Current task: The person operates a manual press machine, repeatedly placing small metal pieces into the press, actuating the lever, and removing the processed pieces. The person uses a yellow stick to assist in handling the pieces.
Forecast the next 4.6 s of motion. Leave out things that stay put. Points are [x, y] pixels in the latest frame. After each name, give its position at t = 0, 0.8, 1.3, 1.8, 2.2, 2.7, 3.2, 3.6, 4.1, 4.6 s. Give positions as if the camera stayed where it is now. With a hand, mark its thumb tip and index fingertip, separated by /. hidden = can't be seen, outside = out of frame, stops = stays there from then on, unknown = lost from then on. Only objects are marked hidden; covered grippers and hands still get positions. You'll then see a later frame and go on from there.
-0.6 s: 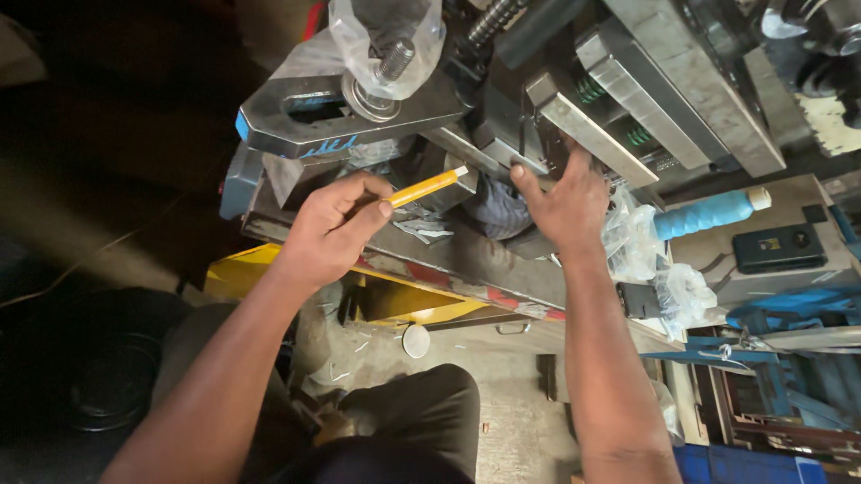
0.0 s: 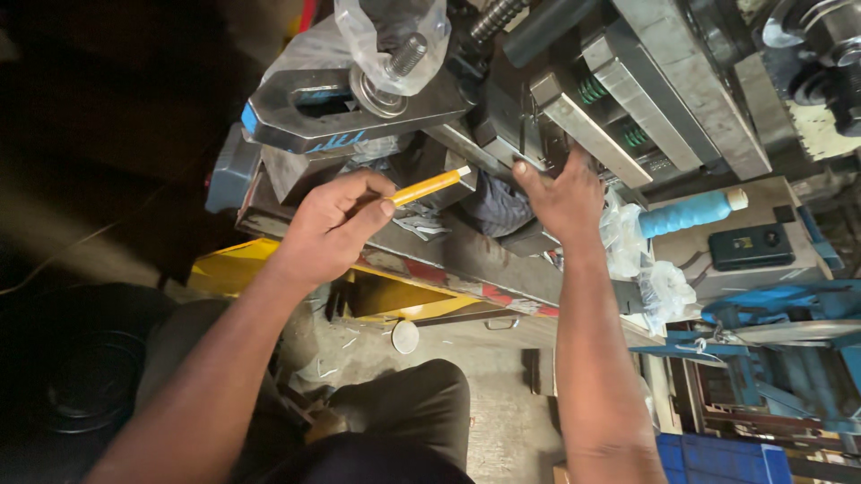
yellow stick: [425, 188] [425, 189] [417, 185] [403, 182] [389, 176] [476, 129] [482, 116] [457, 115] [493, 133] [486, 126]
left hand: [390, 209]/[395, 207] [389, 210]/[392, 210] [376, 205]/[379, 201] [356, 200]/[359, 194] [339, 195]/[344, 189] [443, 136]/[447, 134] [456, 114]/[462, 111] [422, 134]/[423, 127] [466, 135]/[470, 131] [458, 126]/[461, 124]
right hand: [517, 170]/[576, 133] [533, 175]/[571, 136] [515, 178]/[576, 146] [508, 175]/[563, 132] [490, 185]/[543, 113] [482, 164]/[515, 101] [482, 166]/[510, 114] [477, 166]/[494, 122] [481, 167]/[521, 110] [481, 167]/[523, 108]

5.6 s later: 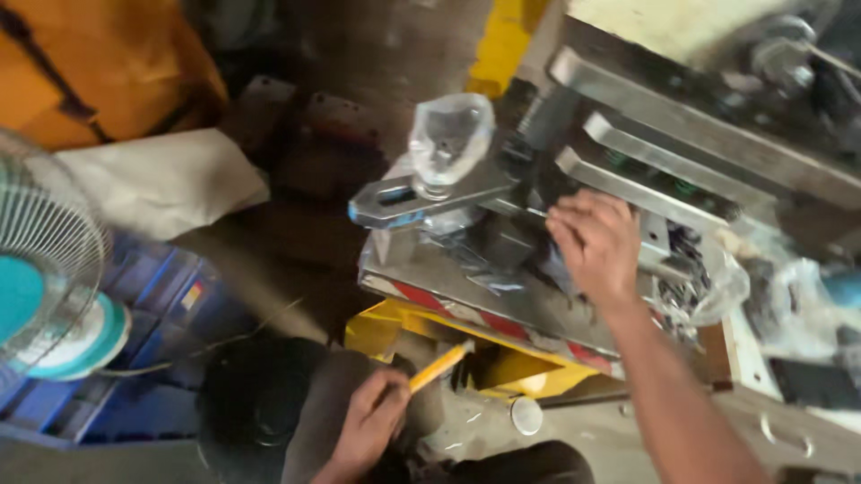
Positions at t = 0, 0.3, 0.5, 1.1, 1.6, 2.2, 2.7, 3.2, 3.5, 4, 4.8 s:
yellow stick: [439, 366] [424, 397] [412, 394] [405, 386] stops
left hand: [405, 391]/[409, 391] [398, 415]/[400, 414] [391, 404]/[396, 400] [384, 394]/[387, 391] stops
right hand: [547, 218]/[551, 208] [494, 137]/[488, 122] [496, 160]/[497, 134] [539, 220]/[576, 177] [540, 230]/[559, 187] [556, 219]/[555, 212] [559, 213]/[564, 207] [544, 218]/[578, 158] [548, 226]/[585, 166] [549, 230]/[585, 193] [505, 331]/[517, 310]

